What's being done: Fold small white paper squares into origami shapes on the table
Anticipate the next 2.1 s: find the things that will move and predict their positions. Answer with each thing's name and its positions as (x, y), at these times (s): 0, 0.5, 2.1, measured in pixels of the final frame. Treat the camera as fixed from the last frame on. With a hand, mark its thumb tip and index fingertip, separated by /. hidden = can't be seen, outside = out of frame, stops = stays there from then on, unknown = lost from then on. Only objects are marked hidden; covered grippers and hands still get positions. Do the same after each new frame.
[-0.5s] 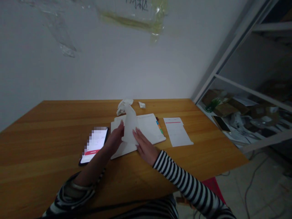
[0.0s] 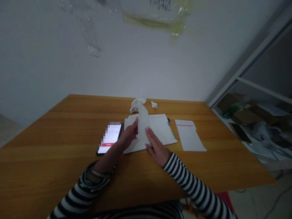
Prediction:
right hand: (147, 145)/(146, 130) (146, 147)/(152, 127) (161, 121)/(163, 120)

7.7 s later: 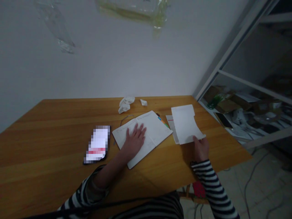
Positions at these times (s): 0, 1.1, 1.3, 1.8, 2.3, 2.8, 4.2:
left hand: (143, 137)/(146, 129) (137, 141)/(152, 134) (138, 141)/(152, 133) (142, 130)/(145, 127) (126, 132)/(118, 120) (126, 137)/(139, 126) (137, 137)/(144, 129)

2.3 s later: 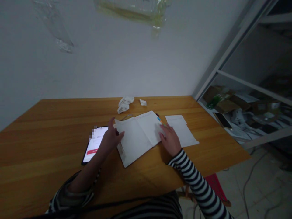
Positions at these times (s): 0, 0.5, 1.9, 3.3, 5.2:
left hand: (125, 132)/(117, 120) (125, 137)/(138, 126) (136, 137)/(143, 129) (137, 136)/(140, 126) (137, 132)/(132, 124)
right hand: (159, 134)/(158, 126) (159, 133)/(162, 127) (154, 126)/(164, 112) (162, 122)/(155, 117) (156, 119)/(158, 122)

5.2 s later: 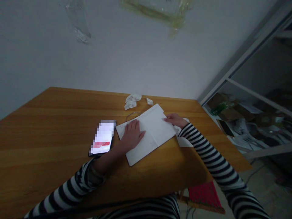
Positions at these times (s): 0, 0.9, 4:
white notebook sheet: (159, 125) (161, 124) (157, 133)
left hand: (143, 130)/(139, 121) (144, 120)/(144, 116) (142, 116)/(144, 115)
right hand: (163, 119)/(165, 123) (160, 119)/(161, 105) (159, 125)/(155, 124)

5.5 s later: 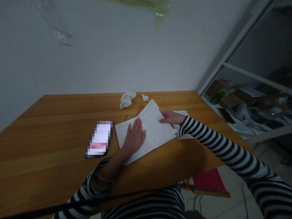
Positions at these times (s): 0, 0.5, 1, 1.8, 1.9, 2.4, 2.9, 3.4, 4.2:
white notebook sheet: (157, 124) (158, 125) (157, 128) (156, 128) (156, 128) (159, 128) (158, 128) (160, 130) (161, 129)
right hand: (158, 123)/(154, 120) (161, 120)/(158, 122) (158, 126)/(159, 131) (158, 127)/(166, 135) (159, 127)/(166, 135) (161, 128)/(165, 136) (163, 133)/(170, 139) (163, 137)/(170, 145) (165, 136)/(171, 144)

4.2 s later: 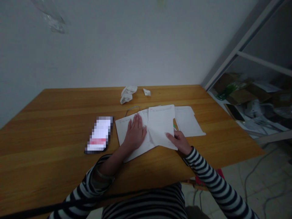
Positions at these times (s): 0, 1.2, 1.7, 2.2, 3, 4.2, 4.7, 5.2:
white notebook sheet: (162, 126) (165, 126) (168, 126) (169, 127) (201, 132) (133, 95) (134, 104) (133, 102)
left hand: (145, 128)/(142, 116) (145, 127)/(141, 117) (145, 128)/(141, 117) (145, 127)/(141, 117) (146, 125)/(143, 115) (131, 92)/(135, 93) (129, 92)/(135, 95) (133, 93)/(136, 96)
right hand: (166, 134)/(173, 142) (171, 137)/(171, 144) (173, 138)/(178, 144) (174, 139)/(178, 144) (204, 132)/(209, 139) (144, 92)/(142, 93) (144, 94)/(142, 95) (141, 94)/(138, 95)

